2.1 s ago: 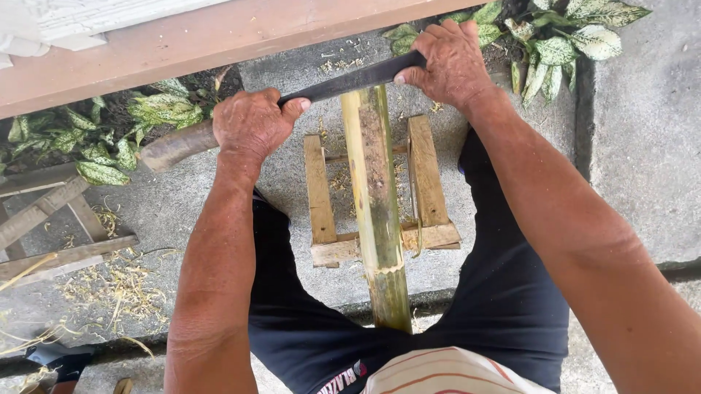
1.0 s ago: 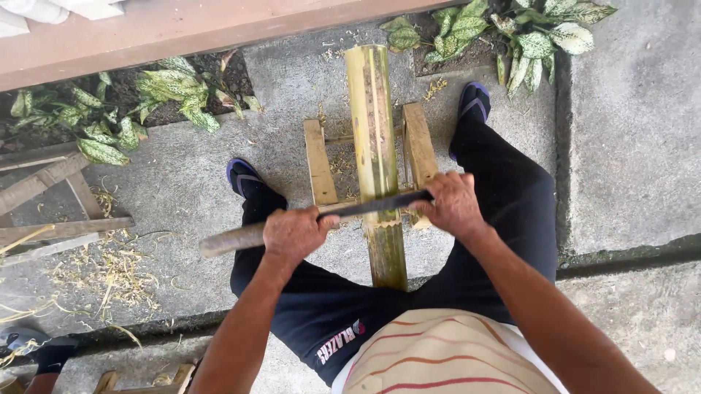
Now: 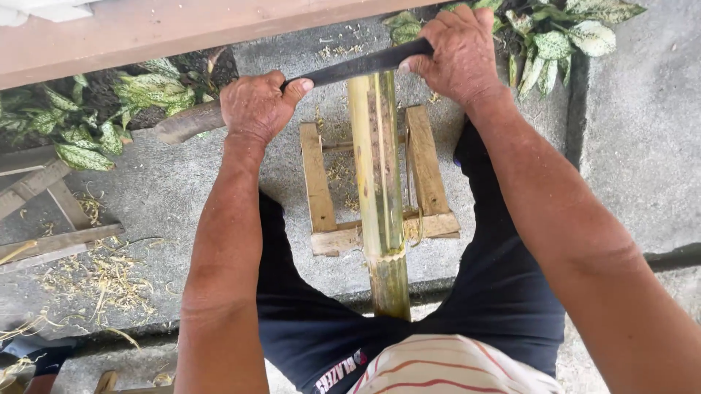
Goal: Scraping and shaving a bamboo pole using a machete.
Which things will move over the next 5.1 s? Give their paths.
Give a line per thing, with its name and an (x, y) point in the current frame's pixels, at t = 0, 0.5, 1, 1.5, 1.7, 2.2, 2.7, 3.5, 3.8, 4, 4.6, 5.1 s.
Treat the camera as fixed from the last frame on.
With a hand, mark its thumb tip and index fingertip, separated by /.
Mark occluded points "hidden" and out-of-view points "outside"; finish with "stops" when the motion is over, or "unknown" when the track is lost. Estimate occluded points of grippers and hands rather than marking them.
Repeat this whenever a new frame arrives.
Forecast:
machete with wooden handle: (318, 78) (327, 156) (334, 238) (322, 89) (330, 109) (341, 185) (320, 99) (339, 244) (333, 152) (329, 79) (337, 140) (342, 224)
left hand: (312, 88)/(281, 99) (322, 164)/(296, 172) (332, 236)/(306, 239) (320, 95)/(288, 106) (324, 119)/(294, 134) (334, 192)/(307, 200) (313, 106)/(288, 117) (333, 246)/(310, 246) (327, 158)/(302, 173) (324, 90)/(297, 108) (329, 145)/(302, 159) (334, 225)/(309, 232)
right hand: (401, 70)/(425, 49) (400, 150)/(427, 137) (411, 228)/(429, 212) (409, 78)/(434, 56) (408, 100)/(435, 88) (414, 180)/(437, 167) (400, 85)/(424, 59) (407, 240)/(426, 222) (409, 144)/(436, 130) (414, 76)/(442, 57) (416, 130)/(438, 114) (411, 214)/(433, 194)

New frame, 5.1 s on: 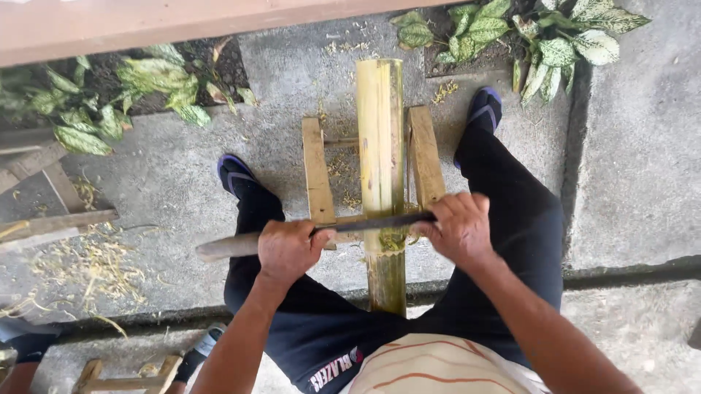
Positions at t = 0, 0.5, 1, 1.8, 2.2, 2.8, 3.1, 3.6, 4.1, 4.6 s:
machete with wooden handle: (342, 227) (336, 96) (342, 198) (339, 128) (342, 145) (341, 103) (344, 192) (343, 177) (348, 188) (354, 226)
left hand: (334, 226)/(308, 233) (325, 105)/(301, 119) (331, 199)/(307, 210) (327, 124)/(303, 138) (329, 145)/(309, 159) (333, 123)/(309, 136) (333, 189)/(308, 202) (338, 184)/(310, 191) (345, 208)/(317, 212) (351, 230)/(325, 228)
right hand: (410, 219)/(431, 202) (410, 85)/(437, 66) (410, 195)/(432, 173) (412, 113)/(434, 96) (412, 131)/(432, 121) (415, 105)/(435, 92) (412, 182)/(435, 161) (413, 176)/(435, 154) (424, 195)/(445, 179) (429, 223)/(449, 208)

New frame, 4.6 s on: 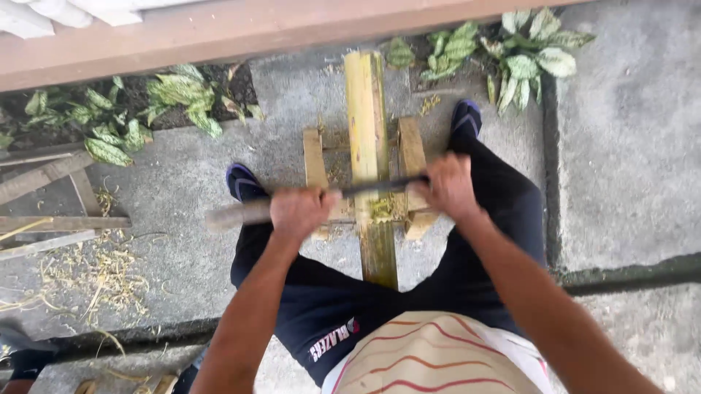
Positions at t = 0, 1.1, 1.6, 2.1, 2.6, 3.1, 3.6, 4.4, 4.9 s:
machete with wooden handle: (342, 193) (333, 136) (331, 133) (333, 174) (335, 201) (338, 219) (334, 112) (344, 183) (337, 182)
left hand: (339, 191)/(316, 197) (329, 150)/(307, 162) (323, 147)/(304, 158) (326, 186)/(308, 196) (326, 204)/(311, 207) (329, 219)/(316, 216) (332, 114)/(308, 133) (336, 177)/(314, 187) (337, 190)/(311, 199)
right hand: (409, 188)/(426, 174) (396, 137)/(416, 121) (388, 124)/(405, 110) (386, 169)/(407, 153) (397, 189)/(411, 172) (400, 206)/(417, 192) (403, 105)/(420, 95) (402, 166)/(423, 154) (403, 185)/(422, 174)

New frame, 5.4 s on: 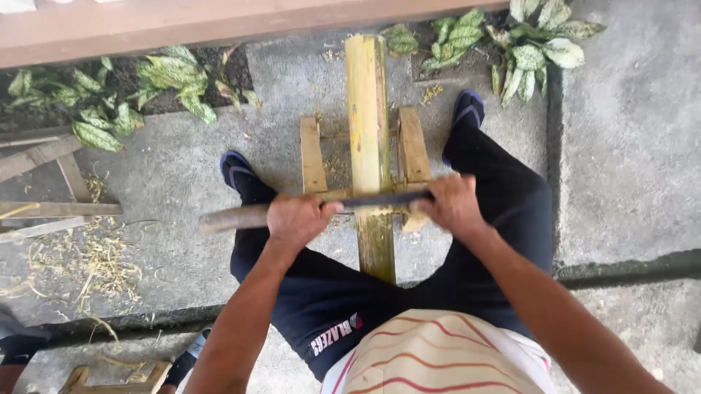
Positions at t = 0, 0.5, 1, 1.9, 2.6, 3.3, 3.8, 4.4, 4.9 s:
machete with wooden handle: (344, 204) (347, 218) (344, 226) (346, 194) (342, 110) (342, 77) (346, 207) (348, 139) (366, 147)
left hand: (340, 210)/(317, 213) (337, 215)/(317, 218) (330, 218)/(312, 222) (335, 197)/(310, 202) (328, 124)/(310, 130) (331, 96)/(305, 112) (335, 209)/(310, 216) (340, 145)/(313, 160) (307, 153)/(294, 162)
right hand: (411, 210)/(428, 194) (412, 209)/(432, 194) (403, 211)/(423, 194) (411, 196)/(434, 183) (399, 105)/(418, 88) (412, 79)/(431, 66) (408, 198)/(424, 186) (419, 132)/(435, 122) (453, 133)/(453, 118)

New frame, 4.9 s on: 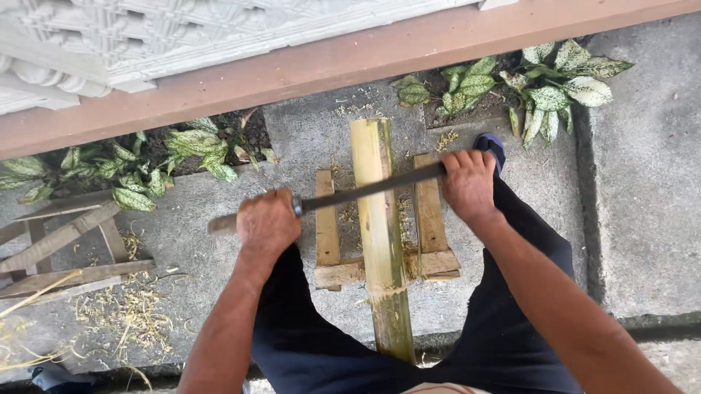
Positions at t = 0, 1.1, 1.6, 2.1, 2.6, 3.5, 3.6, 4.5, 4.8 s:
machete with wooden handle: (353, 194) (350, 146) (355, 139) (352, 128) (355, 152) (355, 147) (352, 129) (350, 155) (351, 132)
left hand: (294, 205)/(282, 214) (295, 155)/(286, 155) (295, 146)/(288, 152) (293, 156)/(284, 162) (298, 154)/(287, 160) (296, 154)/(291, 156) (300, 156)/(293, 154) (297, 162)/(288, 166) (299, 145)/(288, 153)
right hand: (446, 173)/(444, 158) (451, 131)/(442, 117) (459, 121)/(450, 107) (459, 121)/(450, 109) (462, 120)/(455, 106) (461, 123)/(453, 106) (462, 116)/(453, 100) (455, 147)/(448, 127) (459, 126)/(452, 112)

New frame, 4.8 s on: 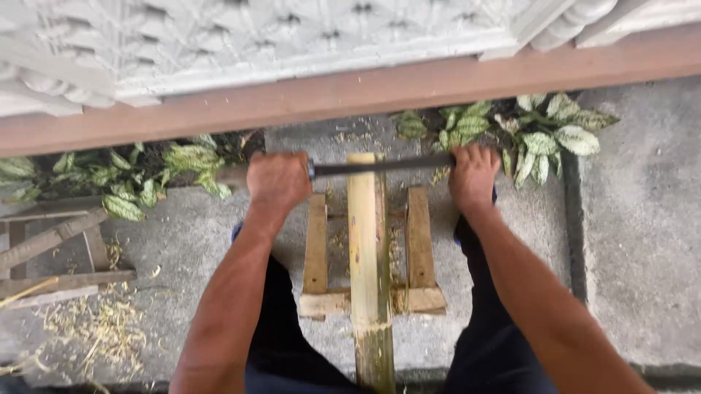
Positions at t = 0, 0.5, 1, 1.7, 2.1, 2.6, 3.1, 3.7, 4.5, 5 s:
machete with wooden handle: (356, 167) (368, 194) (368, 182) (286, 209) (236, 238) (255, 285) (308, 250) (338, 239) (359, 305) (363, 294)
bamboo pole: (370, 276) (370, 276) (370, 276) (370, 276) (370, 276) (370, 276) (380, 300) (366, 296) (326, 335) (326, 335)
left hand: (304, 178)/(293, 185) (304, 200)/(298, 205) (314, 195)/(308, 189) (237, 302)/(227, 294) (300, 337)/(290, 331) (313, 330)/(311, 329) (332, 331)/(325, 324) (320, 314)/(308, 302) (292, 309)/(294, 301) (303, 292)/(303, 281)
right hand: (460, 169)/(454, 155) (466, 182)/(459, 165) (467, 157)/(461, 141) (362, 219)/(347, 195) (351, 296)/(350, 264) (408, 340)/(400, 326) (390, 333)/(391, 312) (357, 303)/(399, 268) (442, 283)/(437, 299) (454, 275)/(444, 291)

